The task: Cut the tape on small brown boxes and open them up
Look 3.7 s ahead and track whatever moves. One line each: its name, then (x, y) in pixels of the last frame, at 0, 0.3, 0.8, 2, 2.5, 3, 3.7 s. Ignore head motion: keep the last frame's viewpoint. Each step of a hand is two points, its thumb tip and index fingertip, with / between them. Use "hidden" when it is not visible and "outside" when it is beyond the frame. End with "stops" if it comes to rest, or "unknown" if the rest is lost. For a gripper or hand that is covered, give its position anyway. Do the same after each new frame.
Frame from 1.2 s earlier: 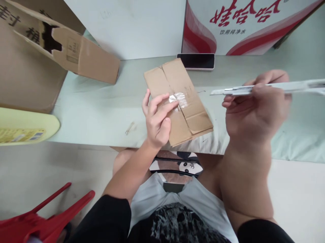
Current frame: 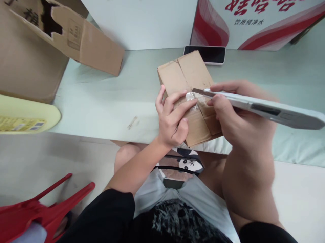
small brown cardboard box: (190, 99) (189, 98) (190, 99) (169, 82) (166, 82) (175, 75) (178, 69)
white utility knife: (259, 108) (253, 110) (262, 113) (252, 101) (204, 109) stops
left hand: (187, 119)/(196, 101) (189, 120)/(192, 99) (188, 120)/(190, 103) (154, 92)/(152, 90) (134, 78)/(141, 86) (147, 88)/(133, 86) (155, 100)/(151, 85)
right hand: (215, 94)/(206, 95) (212, 97)/(204, 98) (219, 100)/(211, 102) (238, 89)/(238, 82) (191, 112)/(186, 96) unknown

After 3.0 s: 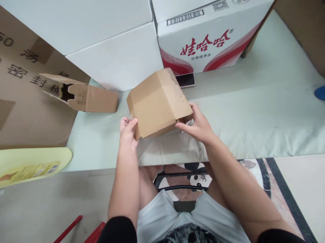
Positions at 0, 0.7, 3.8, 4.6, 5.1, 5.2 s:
small brown cardboard box: (158, 103) (157, 101) (160, 111) outside (258, 28) (258, 28)
left hand: (138, 119)/(128, 119) (143, 128)/(140, 116) (120, 115)/(129, 114) (118, 121)/(122, 124) (110, 122)/(110, 127) (105, 125)/(104, 130)

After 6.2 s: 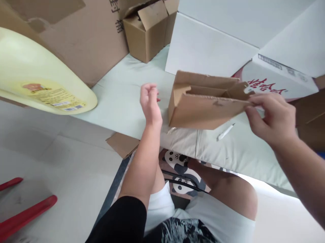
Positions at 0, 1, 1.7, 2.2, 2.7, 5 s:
white utility knife: (225, 132) hidden hidden hidden hidden (321, 141)
small brown cardboard box: (206, 101) (211, 120) (206, 123) (191, 103) (212, 100) (230, 139)
left hand: (155, 88)/(156, 89) (220, 111)/(212, 103) (220, 114)/(208, 113) (191, 104)/(185, 102) (206, 104)/(201, 110) (248, 162)/(251, 148)
right hand: (244, 109)/(245, 109) (275, 139)/(278, 132) (265, 131)/(255, 126) unknown

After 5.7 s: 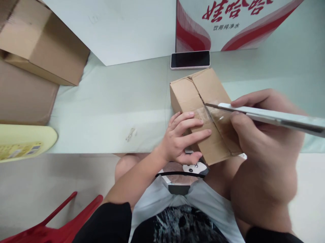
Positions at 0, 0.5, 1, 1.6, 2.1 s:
white utility knife: (269, 117) (267, 129) outside (197, 121) (197, 121)
small brown cardboard box: (207, 116) (205, 115) (193, 105) (172, 92) (182, 85)
left hand: (201, 159)/(210, 134) (200, 158)/(211, 133) (168, 135)/(177, 117) (143, 99)/(139, 99) (124, 100)/(143, 94)
right hand: (234, 115)/(230, 113) (228, 124)/(231, 131) (310, 91)/(266, 88) (201, 116)/(195, 108) (188, 115)/(196, 100)

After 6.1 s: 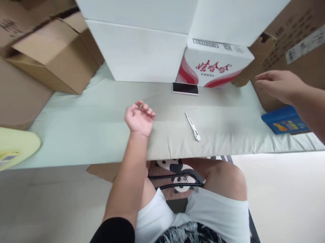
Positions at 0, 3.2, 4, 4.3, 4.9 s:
small brown cardboard box: (55, 57) (144, 119) (164, 118) (159, 119) (161, 114)
small brown cardboard box: (86, 37) (80, 75) (100, 77) stops
left hand: (134, 103)/(139, 105) (176, 136)/(173, 144) (137, 109)/(142, 103) (153, 101)/(154, 100) (167, 118)/(160, 98)
right hand: (254, 84)/(253, 85) (121, 95)/(113, 95) (208, 112)/(205, 103) (222, 108)/(211, 103) (215, 120)/(204, 110)

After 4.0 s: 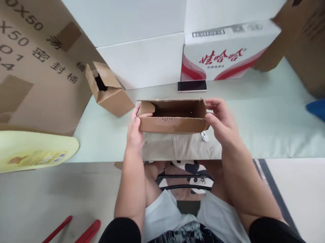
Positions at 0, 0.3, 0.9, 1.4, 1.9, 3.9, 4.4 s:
white utility knife: (204, 135) (204, 135) (204, 135) (204, 135) (204, 135) (241, 125) (234, 130)
small brown cardboard box: (173, 117) (195, 104) (204, 101) (197, 108) (182, 89) (205, 115) (199, 117)
left hand: (132, 116)/(141, 108) (145, 107)/(150, 105) (159, 122)/(155, 101) (175, 134)/(172, 115) (151, 115)/(151, 104) (205, 137)/(211, 122) (205, 137)/(210, 124)
right hand: (203, 112)/(203, 101) (221, 106)/(212, 99) (213, 120)/(204, 109) (210, 117)/(206, 105) (226, 113)/(213, 99) (218, 118)/(215, 116) (211, 120)/(207, 113)

